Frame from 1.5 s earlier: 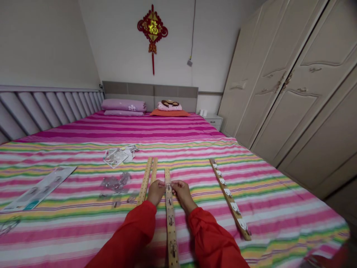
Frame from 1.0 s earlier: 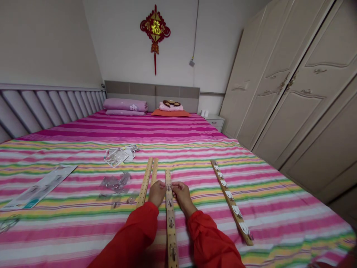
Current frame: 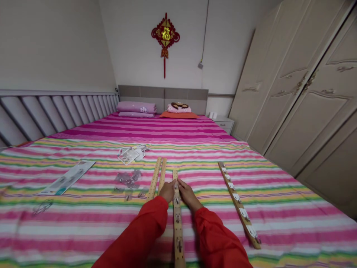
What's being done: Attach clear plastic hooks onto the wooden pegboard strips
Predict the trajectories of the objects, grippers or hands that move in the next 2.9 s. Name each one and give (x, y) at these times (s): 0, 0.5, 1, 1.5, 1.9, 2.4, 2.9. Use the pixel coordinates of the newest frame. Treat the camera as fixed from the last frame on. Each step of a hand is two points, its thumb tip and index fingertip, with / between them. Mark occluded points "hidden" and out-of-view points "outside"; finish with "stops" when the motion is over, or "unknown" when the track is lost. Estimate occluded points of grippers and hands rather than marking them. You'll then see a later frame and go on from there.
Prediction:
clear plastic hook: (142, 194) (140, 194) (139, 191) (161, 188) (171, 190) (174, 189) (174, 191)
right hand: (177, 183)/(175, 179) (182, 182)/(183, 178) (183, 183)/(182, 181) (183, 185)/(182, 185) (172, 193)/(174, 182) (179, 184)/(178, 186) (180, 184)/(180, 187)

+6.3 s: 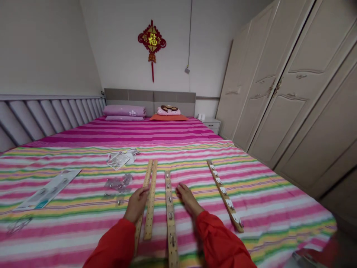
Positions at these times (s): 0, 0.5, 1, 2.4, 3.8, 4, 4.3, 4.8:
wooden pegboard strip with clear hooks: (170, 211) (170, 211) (170, 216) (216, 193) stops
wooden pegboard strip: (152, 196) (152, 196) (152, 196) (152, 196) (155, 197) (162, 198) (161, 201) (161, 202)
left hand: (149, 191)/(150, 188) (133, 209)/(135, 205) (133, 209)/(134, 205) (133, 210)/(134, 206) (132, 212)/(135, 209) (131, 212)/(133, 209) (123, 208)/(120, 205) (120, 202)/(118, 207)

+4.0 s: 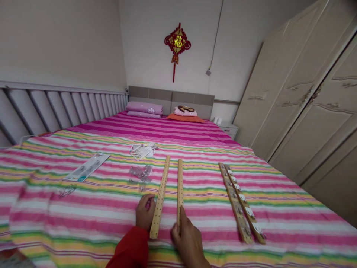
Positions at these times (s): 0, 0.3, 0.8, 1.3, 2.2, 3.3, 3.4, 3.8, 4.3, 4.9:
clear plastic hook: (142, 188) (142, 188) (141, 189) (154, 194) (181, 226) (184, 224) (183, 224) (182, 224) (183, 225) (185, 225)
left hand: (153, 199)/(154, 197) (146, 194)/(143, 191) (144, 188)/(141, 192) (153, 198)/(149, 199) (183, 227)/(178, 229) (180, 218)/(179, 229) (181, 218)/(179, 228) (182, 219)/(178, 229) (180, 219)/(178, 230) (183, 210)/(180, 224)
right hand: (179, 224)/(181, 205) (177, 224)/(183, 206) (177, 226)/(182, 208) (184, 218)/(182, 211) (188, 224)/(187, 226) (185, 213)/(185, 215) (186, 213)/(185, 215) (185, 213)/(185, 215) (188, 216)/(188, 224) (187, 224)/(186, 231)

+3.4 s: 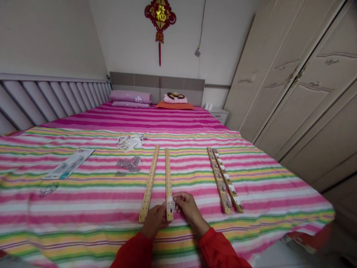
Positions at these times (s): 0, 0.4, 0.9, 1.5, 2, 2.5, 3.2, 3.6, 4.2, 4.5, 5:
clear plastic hook: (119, 174) (119, 174) (119, 174) (119, 174) (119, 174) (119, 174) (119, 174) (119, 174) (117, 172) (119, 173) (143, 190)
left hand: (168, 201)/(167, 210) (170, 202)/(167, 211) (168, 202)/(167, 212) (170, 194)/(168, 207) (171, 193)/(168, 205) (172, 195)/(168, 206) (170, 195)/(167, 206) (170, 196)/(168, 207) (117, 172)/(119, 169) (119, 174)/(120, 175) (143, 194)/(143, 190)
right hand: (172, 197)/(172, 199) (172, 197)/(172, 199) (174, 200)/(175, 206) (173, 206)/(173, 212) (174, 206)/(175, 197) (174, 205)/(173, 197) (173, 207)/(170, 209) (173, 207)/(171, 206) (178, 209)/(174, 215) (179, 209)/(176, 216) (178, 205)/(176, 204)

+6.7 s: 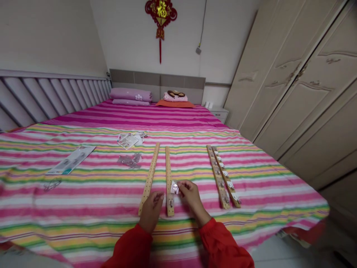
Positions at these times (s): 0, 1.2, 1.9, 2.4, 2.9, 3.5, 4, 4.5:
left hand: (165, 195)/(165, 193) (167, 187)/(169, 184) (167, 188)/(169, 183) (167, 189)/(169, 182) (167, 189)/(170, 183) (167, 188)/(170, 182) (136, 164)/(136, 162) (130, 162)/(130, 162)
right hand: (177, 182)/(177, 185) (172, 182)/(171, 184) (170, 181)/(172, 181) (169, 181)/(175, 181) (171, 188)/(174, 182) (169, 187)/(172, 184) (172, 183)/(173, 183) (172, 183)/(173, 183)

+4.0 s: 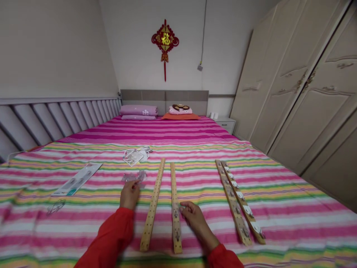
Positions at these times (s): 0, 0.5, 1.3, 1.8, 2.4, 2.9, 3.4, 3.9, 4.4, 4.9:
clear plastic hook: (136, 182) (134, 181) (133, 184) (133, 185) (156, 192) (174, 212) (173, 215) (176, 214) (175, 217) (176, 198)
left hand: (140, 185)/(141, 182) (134, 182)/(135, 181) (132, 183)/(131, 182) (132, 185)/(130, 186) (152, 191)/(151, 189) (166, 222)/(175, 220) (170, 216)/(168, 212) (170, 214)/(168, 209) (172, 218)/(175, 217) (175, 195)/(173, 195)
right hand: (179, 207)/(180, 206) (179, 208)/(181, 207) (180, 208)/(182, 206) (180, 208)/(182, 206) (183, 203)/(182, 206) (184, 208)/(177, 212) (181, 215)/(180, 216) (184, 216)/(181, 221) (180, 217)/(174, 212) (178, 194)/(178, 196)

